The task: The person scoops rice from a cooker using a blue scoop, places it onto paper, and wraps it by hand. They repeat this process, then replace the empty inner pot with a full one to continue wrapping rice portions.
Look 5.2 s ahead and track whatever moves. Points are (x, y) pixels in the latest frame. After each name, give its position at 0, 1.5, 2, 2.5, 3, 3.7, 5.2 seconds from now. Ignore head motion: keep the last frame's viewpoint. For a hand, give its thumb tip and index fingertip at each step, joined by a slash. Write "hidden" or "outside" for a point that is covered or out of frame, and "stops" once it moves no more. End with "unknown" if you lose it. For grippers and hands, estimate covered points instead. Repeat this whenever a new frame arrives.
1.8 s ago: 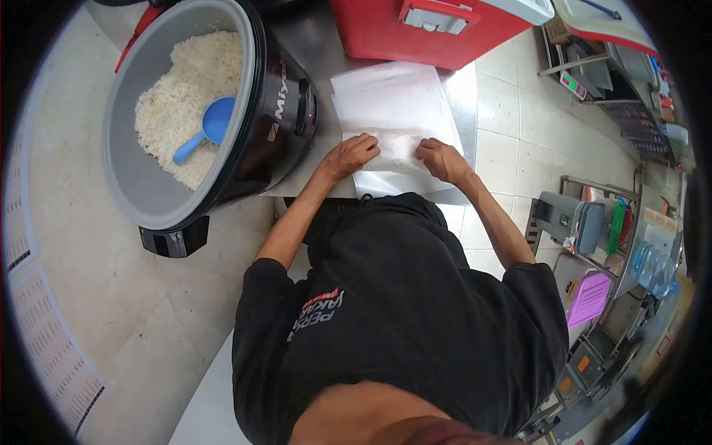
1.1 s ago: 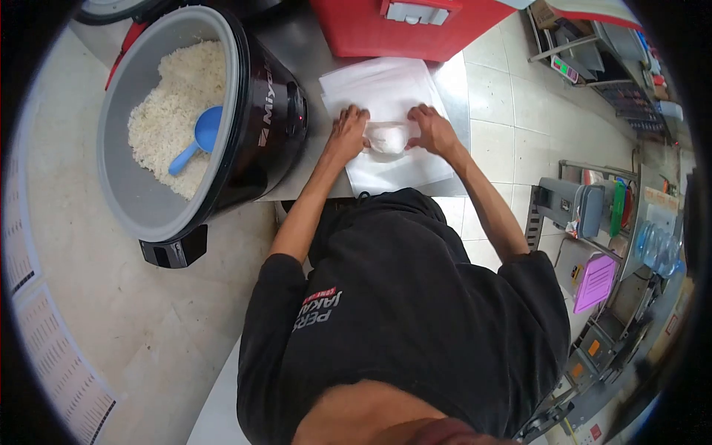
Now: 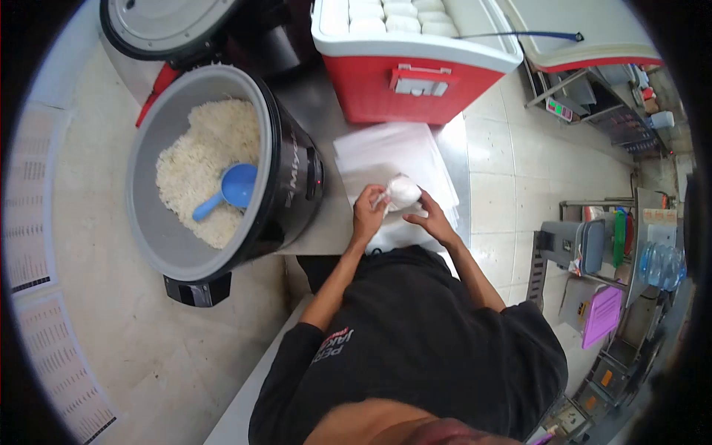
blue plastic scoop: (231, 190) (231, 190) (231, 190) (241, 182) (197, 150) (182, 213) (206, 194)
paper-wrapped rice portion: (402, 192) (368, 40) hidden hidden hidden hidden hidden
left hand: (388, 195)/(383, 188) (387, 192)/(382, 186) (381, 191)/(378, 186) (377, 196)/(377, 186) (195, 314)/(181, 306) (185, 296)/(163, 297) (187, 296)/(168, 293)
right hand: (404, 215)/(410, 185) (350, 28)/(357, 28) (282, 11)/(287, 11) (219, 196)/(218, 189) (208, 134)/(197, 126) (193, 215)/(197, 214) (218, 186)/(218, 180)

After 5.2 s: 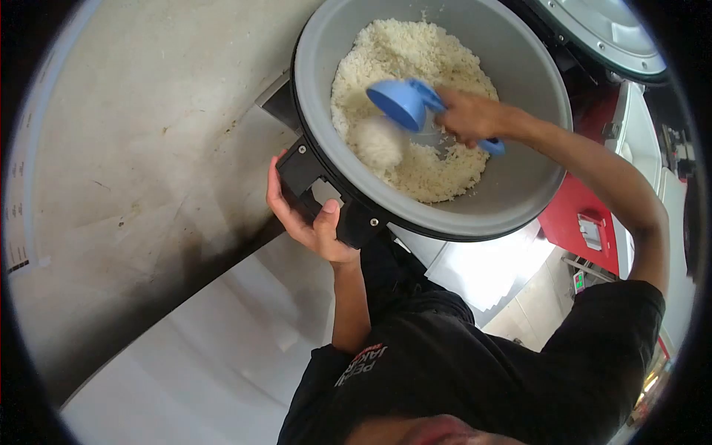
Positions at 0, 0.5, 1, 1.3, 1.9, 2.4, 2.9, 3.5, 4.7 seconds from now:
blue plastic scoop: (412, 106) (420, 167) (522, 194) (506, 272) (486, 257) (476, 254) (481, 255) (484, 254) (512, 264)
round mound of rice: hidden (395, 179) (490, 165) (506, 256) (488, 246) (479, 243) (484, 246) (489, 245) (512, 252)
left hand: (327, 198)/(275, 155) (334, 194)/(279, 152) (320, 202)/(302, 169) (400, 270)/(357, 249) unknown
right hand: (442, 122)/(439, 113) (467, 184)/(452, 170) (563, 223)/(551, 230) (518, 287)/(509, 297) (503, 270)/(492, 281) (491, 268)/(480, 277) (495, 270)/(484, 280) (499, 269)/(487, 283) (522, 283)/(530, 270)

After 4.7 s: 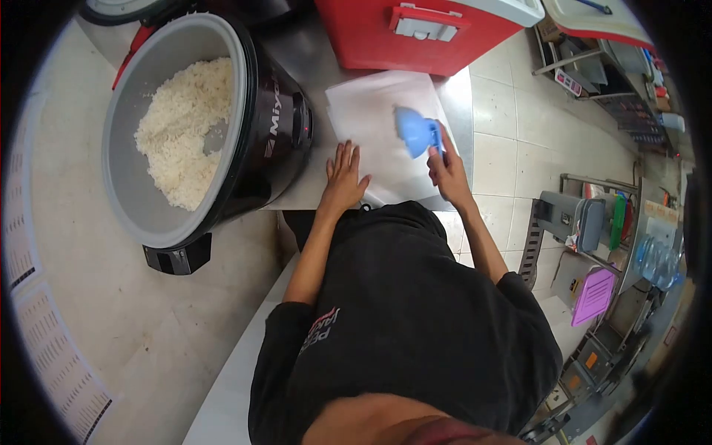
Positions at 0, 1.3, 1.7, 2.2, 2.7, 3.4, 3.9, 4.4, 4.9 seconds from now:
blue plastic scoop: (421, 132) (195, 140) stops
round mound of rice: (403, 126) (388, 144) stops
left hand: (368, 170)/(358, 144) (383, 192)/(379, 184) (386, 199)/(381, 190) (389, 194)/(388, 181) (374, 177)/(373, 176) (370, 171)/(371, 167) (366, 167)/(368, 162) (363, 160)/(362, 160) (363, 162)/(362, 160)
right hand: (431, 144)/(433, 124) (162, 128)/(145, 125) (416, 176)/(408, 161) (426, 181)/(423, 176) (421, 178)/(418, 173) (432, 160)/(433, 156) (435, 158)/(433, 151) (436, 161)/(432, 149) (433, 151)/(438, 143)

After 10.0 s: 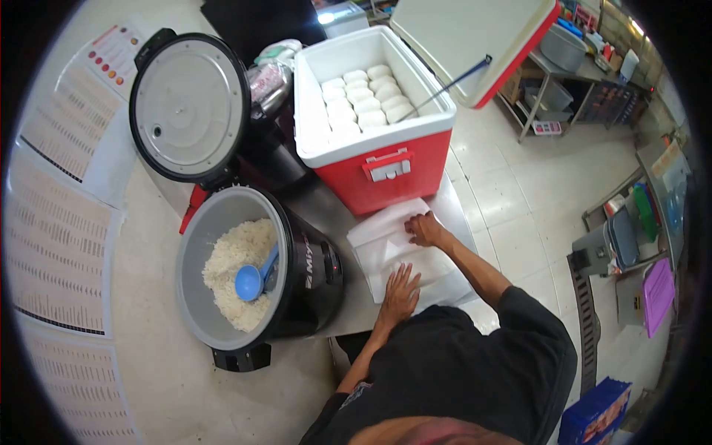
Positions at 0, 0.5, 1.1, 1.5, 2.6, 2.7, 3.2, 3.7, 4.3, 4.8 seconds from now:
white wrapping paper sheet: (398, 250) (401, 251) (403, 252) (407, 262) (408, 271) stops
left hand: (417, 289)/(419, 271) (416, 289)/(416, 270) (411, 288)/(409, 271) (383, 268)/(388, 252) (385, 293)/(392, 285) (389, 294)/(393, 285) (386, 290)/(392, 284) (387, 273)/(385, 255) (389, 278)/(384, 273) (391, 278)/(388, 276)
right hand: (412, 240)/(411, 228) (418, 235)/(413, 224) (431, 265)/(427, 265) (433, 266)/(428, 265) (427, 272)/(426, 271) (427, 272)/(427, 272) (428, 273)/(427, 271) (415, 263)/(397, 246) (422, 271)/(420, 265) (430, 280)/(420, 270)

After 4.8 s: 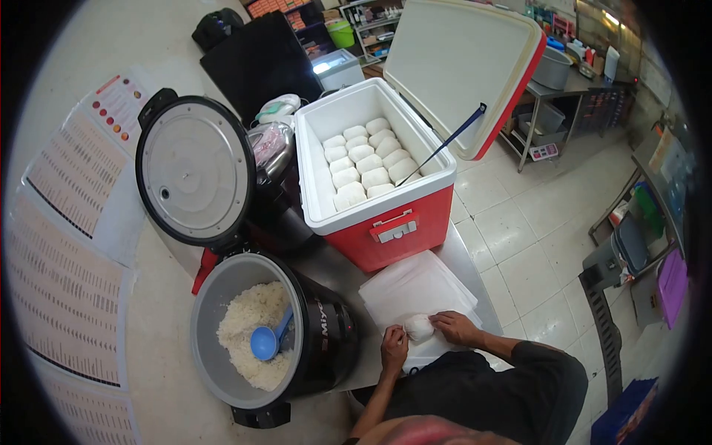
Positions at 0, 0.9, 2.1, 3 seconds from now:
white wrapping paper sheet: (418, 327) (417, 310) (346, 169) (321, 156)
left hand: (405, 331)/(402, 329) (411, 320)/(408, 316) (396, 334)/(390, 332) (386, 334)/(381, 332)
right hand: (444, 328)/(433, 320) (405, 320)/(413, 302) (334, 143)/(345, 155) (309, 146)/(312, 143)

